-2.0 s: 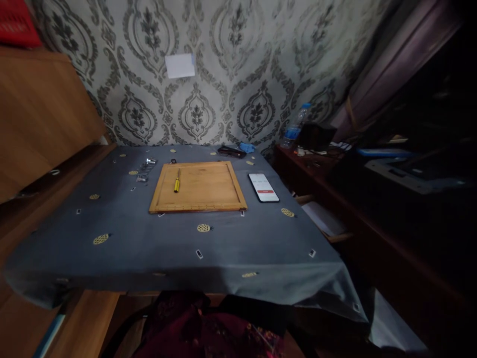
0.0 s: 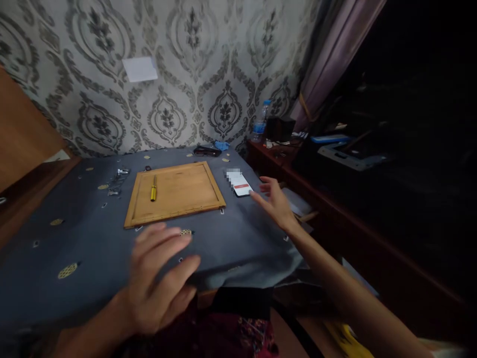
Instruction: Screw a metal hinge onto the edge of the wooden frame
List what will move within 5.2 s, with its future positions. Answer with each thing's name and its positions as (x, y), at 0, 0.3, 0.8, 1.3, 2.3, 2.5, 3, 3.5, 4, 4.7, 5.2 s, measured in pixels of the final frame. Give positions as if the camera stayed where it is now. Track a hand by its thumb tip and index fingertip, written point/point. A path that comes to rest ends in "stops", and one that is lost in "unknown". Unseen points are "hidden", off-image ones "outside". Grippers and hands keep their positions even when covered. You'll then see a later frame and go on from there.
yellow-handled screwdriver: (154, 190) (154, 190) (154, 190) (154, 190) (154, 190) (157, 189) (163, 188) (185, 174) stops
small metal hinge: (113, 193) (113, 193) (113, 193) (113, 193) (113, 193) (118, 195) (117, 194) (119, 195) (139, 196) (150, 199) (151, 199)
left hand: (181, 279)/(189, 262) (197, 225)/(200, 223) (193, 208)/(195, 204) (164, 192)/(161, 186) (117, 196)/(122, 196) (116, 197)/(120, 197) (115, 196)/(120, 199) (115, 195)/(119, 197) (133, 201)/(141, 203) (111, 199)/(122, 190) (108, 197)/(116, 197)
right hand: (251, 190)/(259, 178) (239, 199)/(255, 183) (246, 197)/(257, 186) (225, 207)/(217, 202) (154, 208)/(150, 205) (156, 206)/(156, 209) (169, 194)/(168, 196) (188, 181)/(191, 183) (149, 202)/(141, 200) (153, 203)/(156, 208) (153, 204)/(156, 210)

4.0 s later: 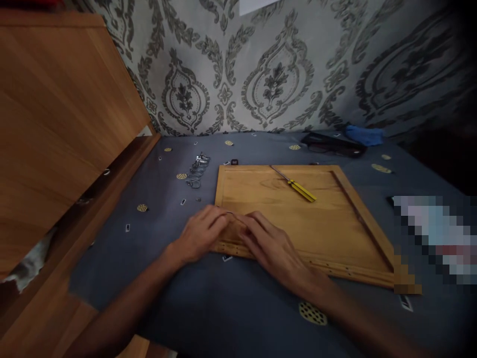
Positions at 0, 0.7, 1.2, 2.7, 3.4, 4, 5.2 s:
small metal hinge: (230, 216) (251, 231) (254, 233) (190, 202) (240, 247) (241, 250) (220, 257)
left hand: (221, 221)/(229, 222) (188, 199)/(199, 189) (185, 197)/(192, 197) (196, 216)/(198, 193) (185, 209)/(195, 208) (167, 201)/(181, 192) (228, 272)/(227, 246)
right hand: (244, 230)/(231, 220) (255, 239)/(257, 244) (256, 242)/(257, 249) (199, 213)/(201, 220) (246, 257)/(247, 266) (248, 258)/(247, 266) (221, 270)/(219, 273)

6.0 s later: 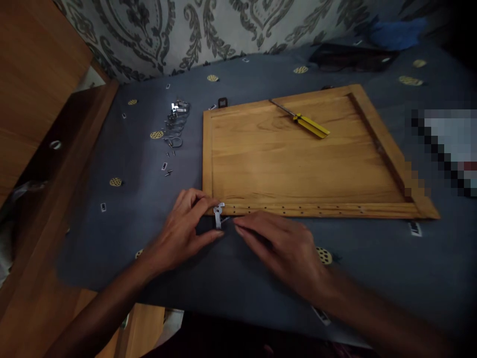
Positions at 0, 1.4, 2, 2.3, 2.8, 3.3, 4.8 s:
small metal hinge: (218, 215) (218, 209) (220, 214) (202, 199) (191, 180) hidden (189, 191)
dark-framed eyeglasses: (350, 64) (350, 64) (350, 64) (350, 64) (350, 64) (355, 54) (321, 260)
left hand: (222, 229)/(221, 204) (214, 215)/(214, 195) (217, 218)/(215, 199) (205, 204)/(197, 187) (193, 185)/(188, 171) (208, 161)/(204, 150) (313, 253)/(292, 241)
right hand: (237, 226)/(224, 227) (231, 209)/(233, 207) (232, 209)/(234, 208) (246, 210)/(246, 205) (375, 60)/(390, 40) (361, 77)/(373, 56) (362, 267)/(348, 250)

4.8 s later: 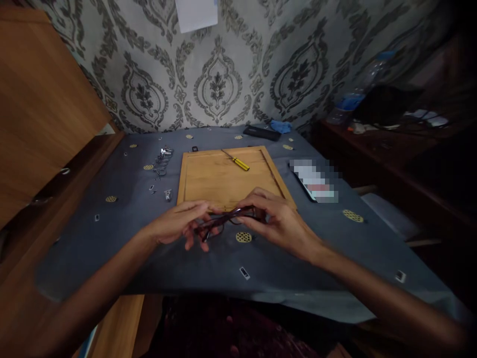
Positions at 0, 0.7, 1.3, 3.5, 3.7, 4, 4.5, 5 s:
dark-framed eyeglasses: (227, 220) (233, 226) (238, 233) hidden hidden hidden hidden hidden
left hand: (214, 207)/(219, 217) (208, 205)/(210, 214) (215, 207)/(203, 227) unknown
right hand: (236, 215)/(234, 211) (263, 255)/(254, 237) (262, 226)/(275, 235) unknown

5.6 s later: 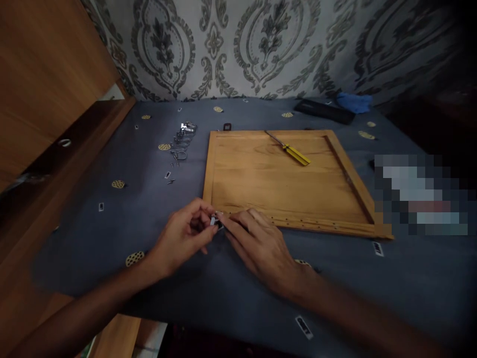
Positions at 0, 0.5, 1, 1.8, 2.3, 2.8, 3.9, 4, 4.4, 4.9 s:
right hand: (229, 229)/(215, 215) (229, 227)/(215, 222) (229, 227)/(215, 220) (234, 231)/(221, 226) (234, 231)/(220, 221) (232, 229)/(219, 219) (235, 231)/(221, 221) (234, 230)/(221, 219) (233, 228)/(220, 217) (234, 227)/(219, 216)

